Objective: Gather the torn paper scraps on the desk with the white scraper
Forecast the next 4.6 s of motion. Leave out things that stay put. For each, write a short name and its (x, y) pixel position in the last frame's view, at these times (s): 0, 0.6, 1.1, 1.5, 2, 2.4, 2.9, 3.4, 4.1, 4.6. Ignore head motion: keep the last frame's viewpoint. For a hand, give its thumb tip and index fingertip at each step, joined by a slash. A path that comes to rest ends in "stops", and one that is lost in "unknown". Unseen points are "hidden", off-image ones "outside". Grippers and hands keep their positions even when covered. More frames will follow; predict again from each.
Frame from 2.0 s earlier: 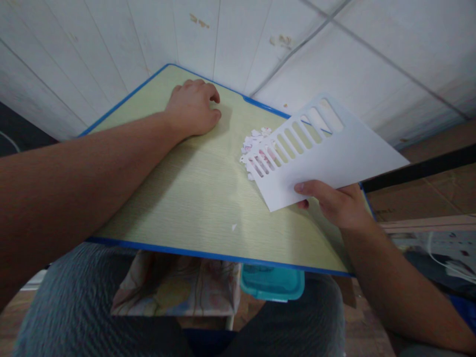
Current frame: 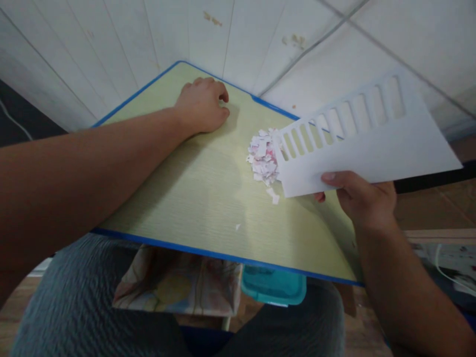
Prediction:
white slotted plastic scraper: (358, 144) (349, 149) (313, 182) (343, 157) (322, 169) (317, 174) (306, 186) (307, 184) (308, 180) hidden
small white paper scrap: (274, 198) (276, 200) (268, 244) (266, 211) (268, 225) (270, 235) (279, 264) hidden hidden hidden
triangular white paper scrap: hidden hidden hidden (261, 201) (261, 201) (261, 201) (261, 201) (261, 201) (279, 259) hidden
right hand: (311, 174)/(323, 194) (302, 182)/(314, 201) (287, 217)/(303, 234) (293, 185)/(306, 207) (291, 207)/(304, 221) (289, 212)/(302, 223) (292, 231)/(303, 234) unknown

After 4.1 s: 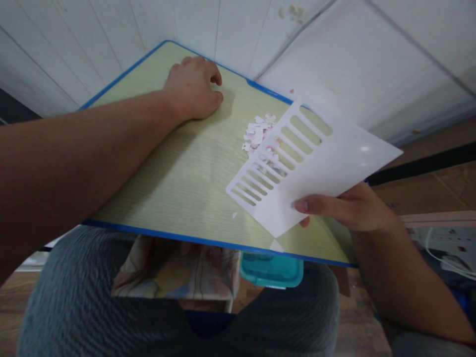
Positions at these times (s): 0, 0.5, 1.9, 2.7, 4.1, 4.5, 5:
white slotted plastic scraper: (305, 167) hidden (323, 151) (296, 170) (334, 135) (334, 134) (316, 140)
small white paper scrap: hidden (281, 172) (267, 211) (269, 243) hidden hidden hidden
left hand: (217, 95)/(219, 85) (215, 96)/(219, 87) (214, 96)/(218, 87) (216, 97)/(219, 86) (230, 103)/(230, 89) (216, 96)/(221, 89) (215, 96)/(222, 88)

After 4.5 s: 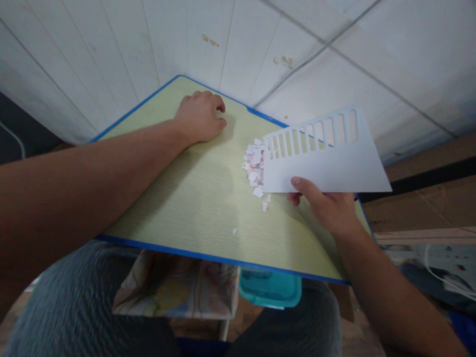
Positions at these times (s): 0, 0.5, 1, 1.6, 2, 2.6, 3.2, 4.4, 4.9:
white slotted plastic scraper: (324, 159) (308, 163) (310, 163) (313, 162) (312, 162) (308, 168) (299, 185) (285, 201) (300, 183)
square white paper scrap: (258, 191) (258, 191) (250, 202) (252, 201) (251, 193) (253, 211) (258, 243) (271, 270) hidden
right hand: (287, 177)/(299, 199) (274, 184)/(282, 203) (276, 184)/(289, 206) (277, 182)/(290, 205) (277, 187)/(290, 208) (275, 191)/(290, 211) (272, 217)/(291, 232) (279, 236)/(286, 236) unknown

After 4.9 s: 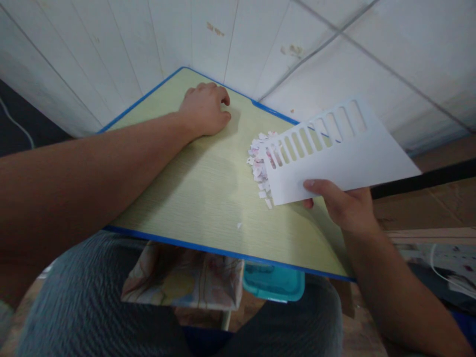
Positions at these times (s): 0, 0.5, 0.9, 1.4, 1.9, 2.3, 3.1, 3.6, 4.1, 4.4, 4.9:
white slotted plastic scraper: (307, 178) (323, 158) (304, 169) (294, 196) (295, 189) (326, 159) (312, 169) (312, 173) (297, 185) (291, 190) (290, 190)
narrow white paper scrap: (269, 203) (265, 204) (253, 221) (281, 267) hidden hidden hidden hidden hidden hidden hidden

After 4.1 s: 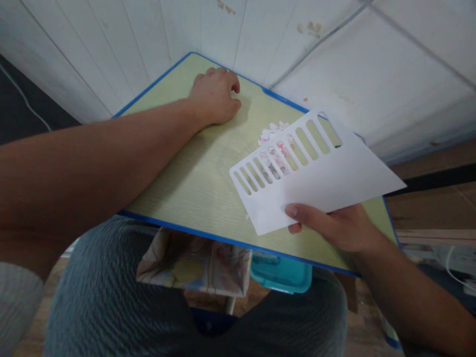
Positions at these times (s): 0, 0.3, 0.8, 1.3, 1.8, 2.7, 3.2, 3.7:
white slotted plastic scraper: (309, 176) (303, 181) (302, 181) (308, 173) (300, 180) (317, 165) (305, 178) (298, 185)
right hand: (279, 210)/(295, 229) (274, 218)/(291, 239) (271, 216)/(288, 240) (270, 212)/(287, 237) (267, 219)/(282, 242) (275, 194)/(292, 219) (288, 211)/(297, 215) (287, 217)/(294, 218)

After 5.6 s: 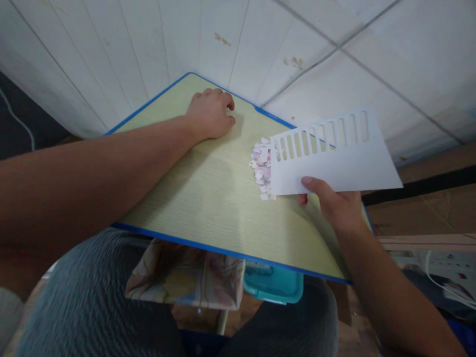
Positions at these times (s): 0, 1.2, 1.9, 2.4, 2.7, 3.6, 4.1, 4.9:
white slotted plastic scraper: hidden (291, 197) (292, 192) (326, 165) (333, 157) (316, 165) (317, 168) (319, 164)
square white paper scrap: (266, 196) (274, 261) (273, 266) hidden hidden hidden hidden hidden
marked white paper scrap: hidden hidden hidden hidden (264, 189) (260, 193) (256, 206) (256, 204)
left hand: (231, 121)/(236, 112) (234, 124)/(240, 111) (228, 119)/(233, 110) (227, 119)/(232, 111) (231, 122)/(237, 110) (234, 123)/(237, 111) (235, 124)/(239, 111) (239, 129)/(241, 107)

